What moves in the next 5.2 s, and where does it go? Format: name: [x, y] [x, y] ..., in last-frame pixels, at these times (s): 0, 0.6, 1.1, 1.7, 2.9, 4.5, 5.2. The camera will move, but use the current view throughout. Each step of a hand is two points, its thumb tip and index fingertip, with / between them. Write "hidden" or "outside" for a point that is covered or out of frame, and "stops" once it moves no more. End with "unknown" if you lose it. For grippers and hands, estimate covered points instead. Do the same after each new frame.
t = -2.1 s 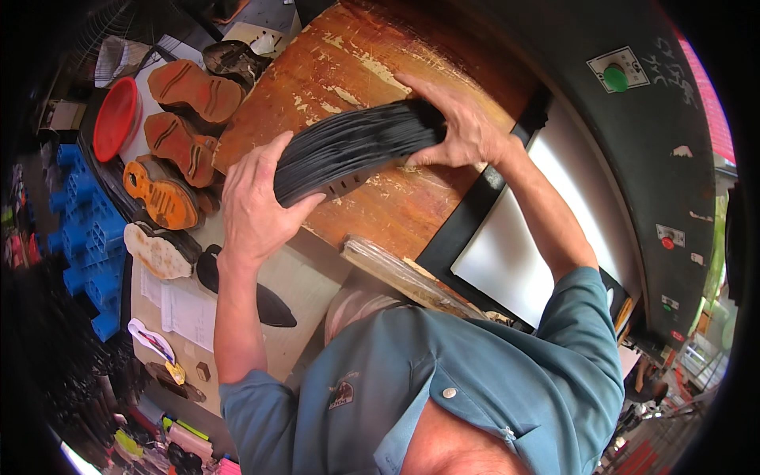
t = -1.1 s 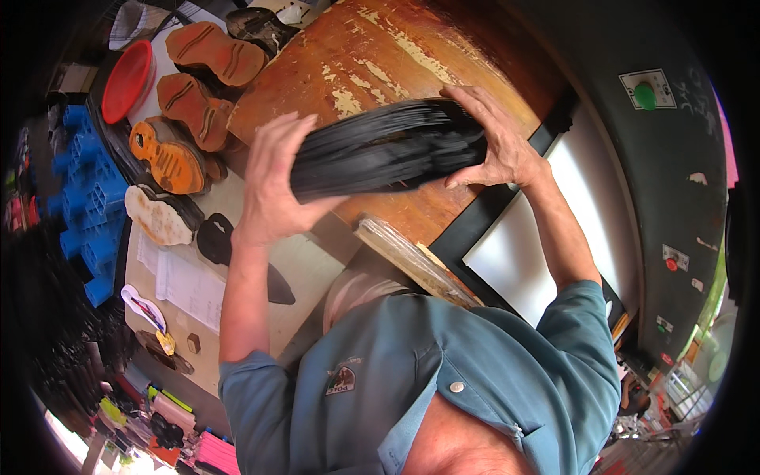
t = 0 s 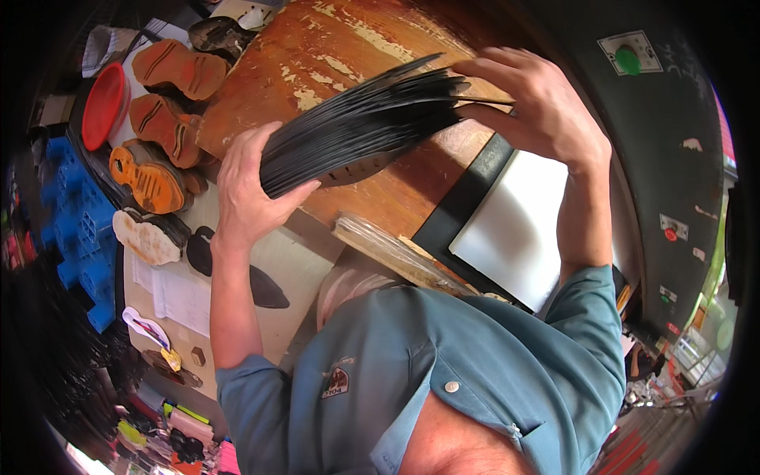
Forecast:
thick stack of black sole cutouts: [359, 125] [367, 134] [369, 127] [370, 125] [366, 148] [349, 302] [285, 303]
left hand: [308, 180]/[279, 122] [309, 182]/[287, 129] [311, 179]/[277, 110] [317, 181]/[290, 112] [322, 198]/[283, 131] [311, 336]/[291, 297] [216, 311]/[218, 296]
right hand: [469, 99]/[456, 64] [410, 11]/[404, 2] [441, 87]/[424, 43] [419, 154]/[442, 54] [416, 165]/[408, 99] [389, 323]/[372, 270] [306, 335]/[312, 295]

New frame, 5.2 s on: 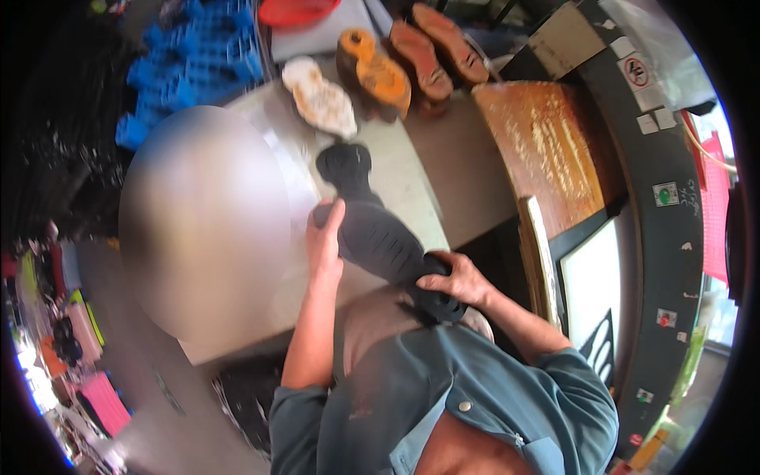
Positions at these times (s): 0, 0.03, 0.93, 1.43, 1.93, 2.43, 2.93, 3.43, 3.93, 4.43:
thick stack of black sole cutouts: [395, 252] [387, 245] [330, 249] [309, 236] [309, 235] [308, 225] stops
thin stack of black sole cutouts: [349, 176] [349, 176] [349, 176] [353, 189] [349, 194] [365, 185] [380, 206] [431, 177] [320, 229] [306, 226]
left hand: [338, 204]/[331, 200] [340, 199]/[330, 195] [279, 197]/[277, 196] [276, 183]/[257, 188] [272, 183]/[250, 185] [399, 221]/[406, 191] [415, 227]/[419, 208] [404, 173]/[410, 165] [287, 214]/[283, 209] [279, 208]/[257, 207]
right hand: [422, 282]/[428, 259] [416, 277]/[422, 256] [351, 270]/[366, 250] [355, 231]/[375, 204] [351, 219]/[367, 214] [407, 226]/[409, 211] [419, 225]/[437, 199] [427, 230]/[424, 210] [336, 256]/[343, 232] [346, 250]/[360, 232]

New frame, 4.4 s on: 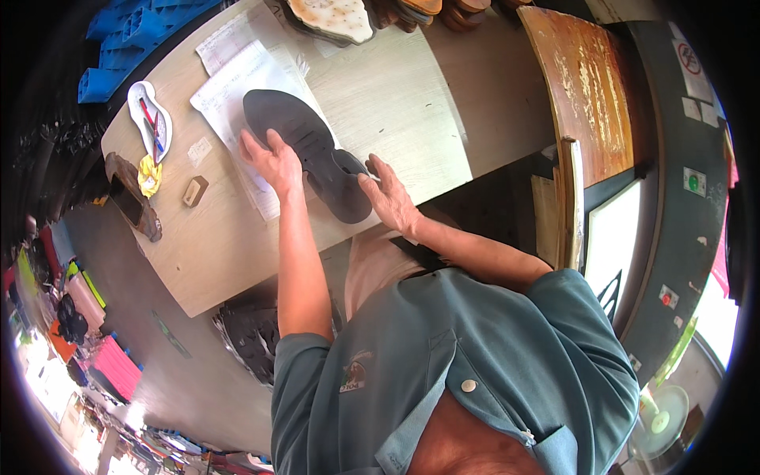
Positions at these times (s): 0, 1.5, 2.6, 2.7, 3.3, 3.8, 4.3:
thin stack of black sole cutouts: [306, 151] [386, 167] hidden hidden hidden hidden hidden
black rubber sheet with sole-shaped holes: [610, 297] [610, 297] [567, 318] [562, 302] [588, 337] [557, 391] [473, 448]
orange sole-shaped cutting die: hidden [614, 368] [586, 378] [583, 375] [573, 378] stops
left hand: [271, 130]/[244, 132] [430, 175]/[434, 144] [594, 245]/[583, 238] [595, 226]/[584, 220] [620, 222]/[610, 209] [617, 313]/[615, 305] [544, 408]/[542, 404]
right hand: [356, 177]/[370, 154] [476, 221]/[475, 196] [567, 374]/[574, 378] [565, 372]/[571, 377] [567, 358]/[566, 355] [507, 393]/[515, 395] [428, 432]/[426, 423]

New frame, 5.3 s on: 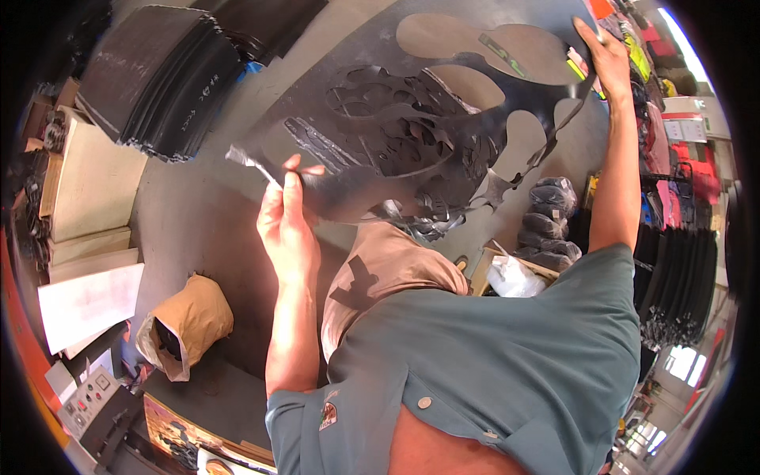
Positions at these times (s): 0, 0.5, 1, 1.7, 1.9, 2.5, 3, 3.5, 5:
black rubber sheet with sole-shaped holes: [427, 119] [391, 120] stops
uncut black rubber sheet: [140, 65] [140, 65] [140, 65] [140, 65] [140, 65] [130, 70] [128, 68] [141, 71] [80, 264]
left hand: [288, 177]/[296, 160] [286, 199]/[280, 201] [221, 199]/[227, 205] [123, 112]/[115, 117] [120, 98]/[108, 102] [128, 85]/[113, 97] [129, 85]/[113, 95] [126, 84]/[116, 97] [136, 322]/[140, 309]
right hand: [575, 25]/[568, 24] [429, 113]/[431, 117] [341, 128]/[346, 133] [176, 31]/[176, 29] [149, 37]/[148, 33] [114, 47]/[117, 33] [111, 42]/[116, 33] [148, 47]/[151, 41] [20, 236]/[27, 240]

